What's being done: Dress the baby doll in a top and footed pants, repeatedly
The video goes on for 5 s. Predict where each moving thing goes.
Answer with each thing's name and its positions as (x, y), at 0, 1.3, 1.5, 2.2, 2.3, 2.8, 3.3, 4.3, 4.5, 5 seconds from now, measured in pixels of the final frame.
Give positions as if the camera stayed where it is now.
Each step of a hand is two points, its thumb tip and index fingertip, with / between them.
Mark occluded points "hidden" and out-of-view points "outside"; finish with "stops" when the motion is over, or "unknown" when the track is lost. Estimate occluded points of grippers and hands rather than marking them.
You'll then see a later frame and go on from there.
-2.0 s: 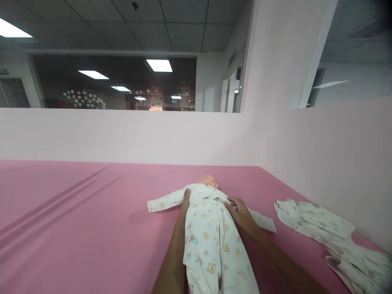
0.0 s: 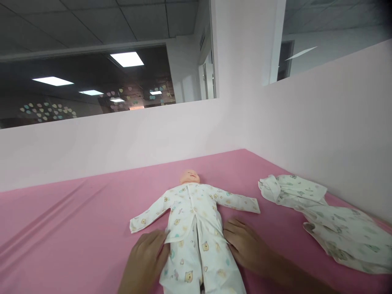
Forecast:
left hand: (163, 241)/(167, 245) (182, 187)/(186, 188) (187, 189)/(192, 188) (185, 191)/(186, 194) (183, 192)/(185, 192) (181, 199)/(186, 197) (186, 199)/(188, 195) (188, 201)/(193, 201) (186, 200)/(189, 202) (183, 200)/(186, 206)

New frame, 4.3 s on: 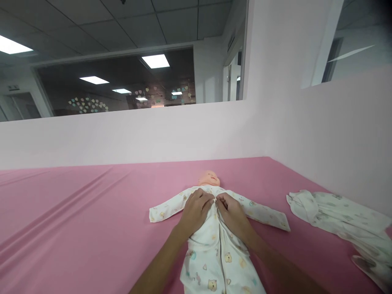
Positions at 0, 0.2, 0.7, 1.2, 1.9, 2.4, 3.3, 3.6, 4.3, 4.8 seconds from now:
white printed baby top: (214, 212) (215, 211) (212, 212) (212, 205) (213, 206) (215, 203) (235, 206) (235, 205) (181, 216) (185, 219)
left hand: (212, 200)/(216, 201) (209, 199)/(211, 201) (206, 198)/(208, 205) (210, 216)/(215, 213) (211, 213)/(210, 217) (210, 205)/(213, 214) (180, 195)/(178, 191) (177, 194)/(177, 200) (167, 200)/(168, 205) (164, 206)/(163, 210)
right hand: (218, 199)/(217, 205) (224, 195)/(224, 199) (224, 214)/(224, 221) (223, 214)/(227, 219) (220, 208)/(223, 218) (222, 208)/(224, 215) (243, 197)/(243, 190) (193, 198)/(190, 190) (191, 206)/(185, 195) (196, 197)/(190, 187)

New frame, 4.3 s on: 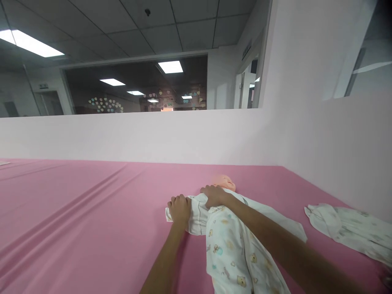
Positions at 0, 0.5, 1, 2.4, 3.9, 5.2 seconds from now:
baby doll: (225, 214) (232, 213) (230, 213) (236, 208) hidden (232, 207)
white printed baby top: (198, 216) (201, 219) (199, 219) (194, 215) (272, 218) (274, 227)
right hand: (209, 207)/(202, 196) (214, 199)/(207, 188) (198, 205)/(194, 203) (239, 196)/(234, 195) (285, 201)/(288, 203) (285, 212)/(284, 210)

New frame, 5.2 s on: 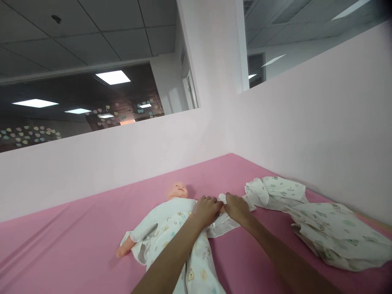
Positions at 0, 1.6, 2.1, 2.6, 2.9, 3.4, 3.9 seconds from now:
left hand: (219, 211)/(222, 207) (211, 206)/(213, 198) (216, 209)/(216, 202) (216, 210)/(214, 205) (218, 211)/(214, 205) (219, 212)/(214, 206) (214, 207)/(212, 200)

